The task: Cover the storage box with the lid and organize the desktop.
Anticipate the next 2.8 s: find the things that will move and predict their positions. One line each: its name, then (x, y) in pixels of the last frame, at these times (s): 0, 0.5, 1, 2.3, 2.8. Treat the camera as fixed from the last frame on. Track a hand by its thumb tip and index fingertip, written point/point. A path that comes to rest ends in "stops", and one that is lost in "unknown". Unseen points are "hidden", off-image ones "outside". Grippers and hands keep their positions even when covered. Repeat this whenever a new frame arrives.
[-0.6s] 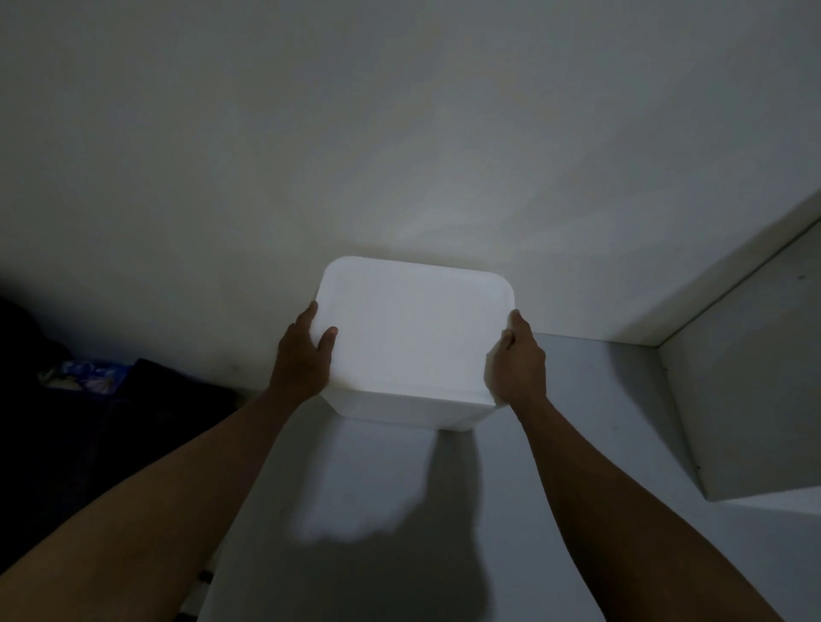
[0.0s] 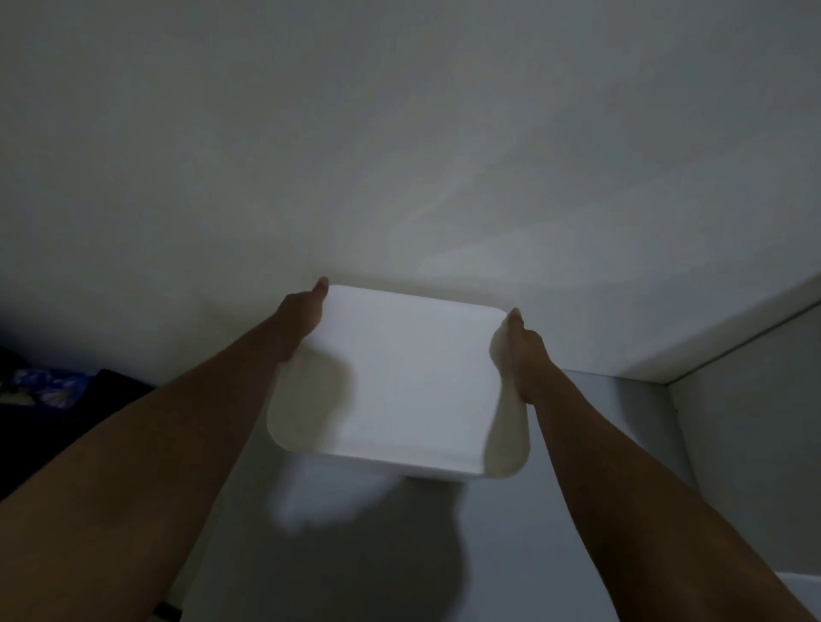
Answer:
white plastic lid: (402, 380) (402, 381) (400, 378) (407, 387) (428, 378)
white storage box: (398, 472) (398, 472) (398, 472) (401, 477) (417, 469)
left hand: (327, 281)/(311, 302) (320, 279)/(318, 300) (379, 412)/(340, 338) (382, 475)/(321, 359) (410, 462)/(347, 348)
right hand: (516, 312)/(505, 341) (515, 311)/(508, 339) (458, 390)/(492, 362) (475, 406)/(531, 378) (497, 395)/(548, 368)

